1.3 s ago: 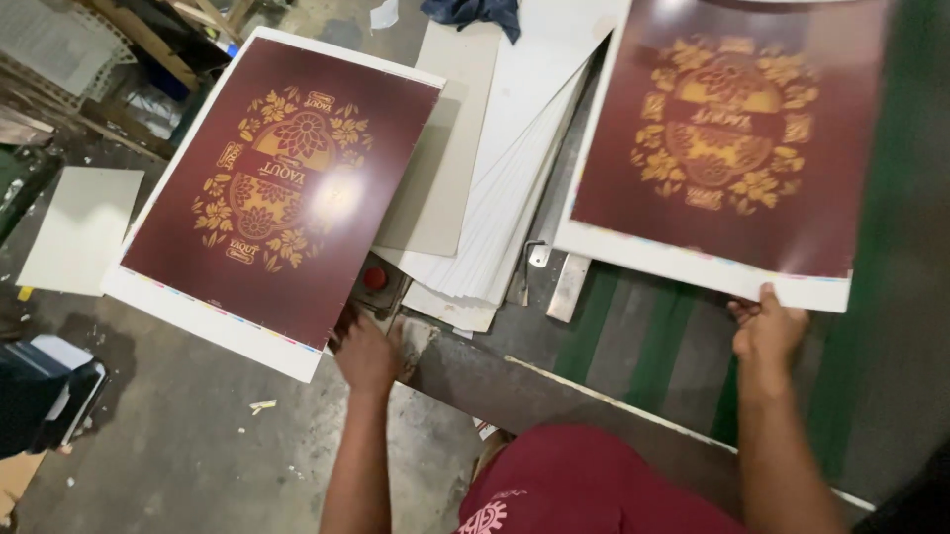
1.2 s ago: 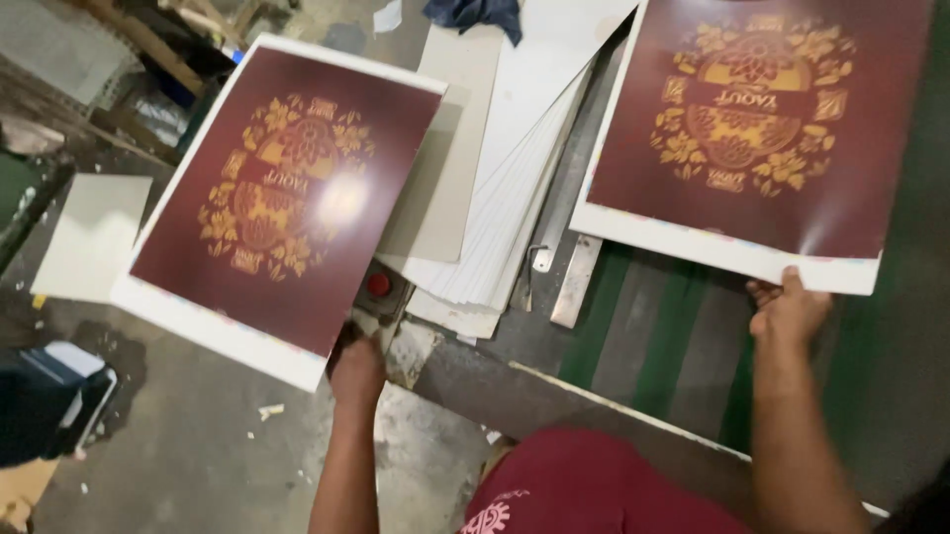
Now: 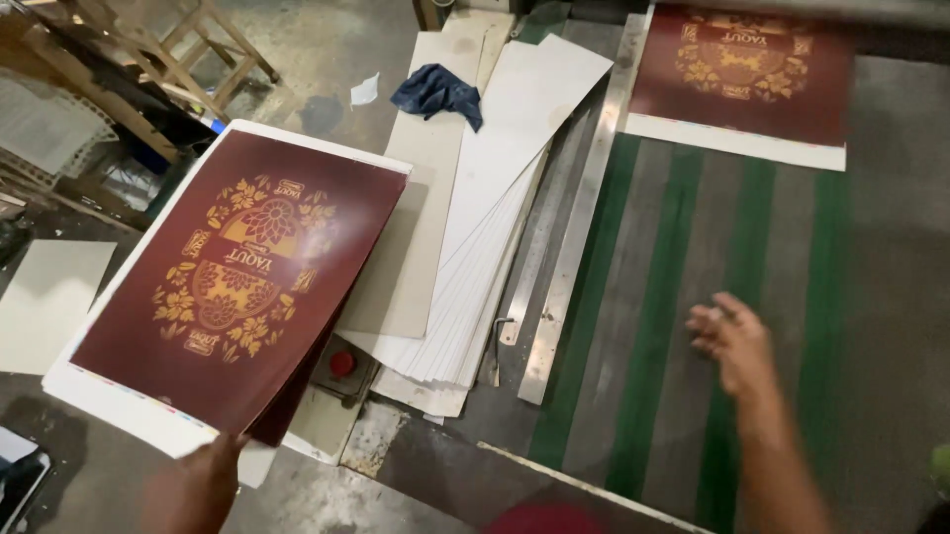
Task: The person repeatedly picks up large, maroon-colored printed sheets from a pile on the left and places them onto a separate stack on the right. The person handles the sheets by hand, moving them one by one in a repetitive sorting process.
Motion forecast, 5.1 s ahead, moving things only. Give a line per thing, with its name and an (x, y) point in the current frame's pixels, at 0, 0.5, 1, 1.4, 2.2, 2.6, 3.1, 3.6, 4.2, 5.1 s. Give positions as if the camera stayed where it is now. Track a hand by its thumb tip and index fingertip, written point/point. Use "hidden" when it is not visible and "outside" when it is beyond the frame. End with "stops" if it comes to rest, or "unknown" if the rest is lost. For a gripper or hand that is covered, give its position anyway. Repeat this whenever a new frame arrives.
maroon printed sheet: (242, 267) (368, 291) (475, 292) (378, 251) (501, 265) (563, 272) (756, 268) (749, 181) (714, 208) hidden
maroon printed sheet: hidden hidden (576, 389) (727, 242) (777, 91) (777, 91) (777, 91) hidden hidden hidden
maroon printed sheet: hidden (161, 371) (262, 310) (262, 310) (262, 310) (262, 310) (262, 310) (335, 286) (408, 362) (735, 398)
maroon printed sheet: hidden (170, 350) (170, 350) (170, 350) (170, 350) (170, 350) (170, 350) (170, 350) (170, 350) (240, 319)
left hand: (241, 448)/(232, 443) (510, 384)/(477, 401) (514, 378)/(505, 396) (185, 405)/(184, 450) unknown
right hand: (713, 311)/(720, 294) (475, 469)/(483, 381) (550, 405)/(553, 384) (781, 367)/(805, 355) (779, 237)/(806, 242) (582, 420)/(585, 389) (775, 396)/(786, 379) (751, 273)/(749, 268) (568, 422)/(568, 385) (758, 530)/(774, 511)

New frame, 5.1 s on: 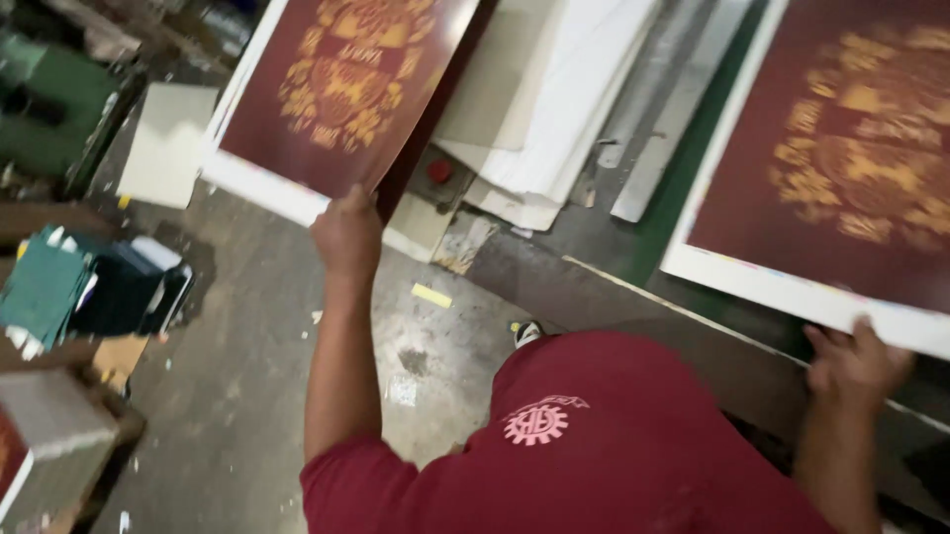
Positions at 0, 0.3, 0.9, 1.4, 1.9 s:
maroon printed sheet: (883, 141) outside outside outside hidden
maroon printed sheet: (353, 59) (358, 52) (462, 49) (704, 77) (909, 109)
maroon printed sheet: hidden hidden (367, 55) (367, 55) (397, 51)
left hand: (368, 198)/(363, 208) (389, 210)/(382, 208) (517, 212)/(520, 213) (572, 220)/(564, 193) (468, 243)/(427, 186)
right hand: (858, 315)/(879, 300) (830, 179)/(833, 171) (675, 228)/(676, 194) (774, 258)/(775, 250) (869, 320)/(885, 306)

